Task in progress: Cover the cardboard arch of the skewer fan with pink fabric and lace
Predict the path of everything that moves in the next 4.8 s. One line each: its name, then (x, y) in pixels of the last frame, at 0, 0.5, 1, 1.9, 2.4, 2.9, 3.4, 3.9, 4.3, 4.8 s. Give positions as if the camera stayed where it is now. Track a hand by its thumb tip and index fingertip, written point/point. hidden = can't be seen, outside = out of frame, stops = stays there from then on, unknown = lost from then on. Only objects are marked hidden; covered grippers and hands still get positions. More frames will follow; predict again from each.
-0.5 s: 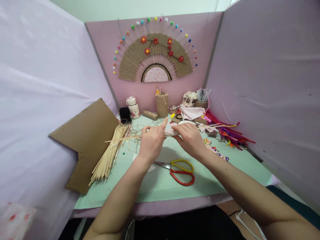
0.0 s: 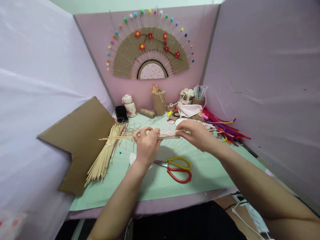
floral patterned hot glue gun: (204, 149) (204, 149) (204, 149) (205, 163) (168, 155) (166, 155) (165, 156) (165, 155) (167, 154) (173, 152)
right hand: (182, 132)/(183, 133) (156, 120)/(162, 124) (219, 132)/(220, 134) (214, 166)/(214, 172) (182, 152)/(191, 171) (181, 151)/(185, 167) (180, 150)/(183, 166) (182, 150)/(187, 169) (184, 150)/(191, 171) (187, 149)/(191, 167)

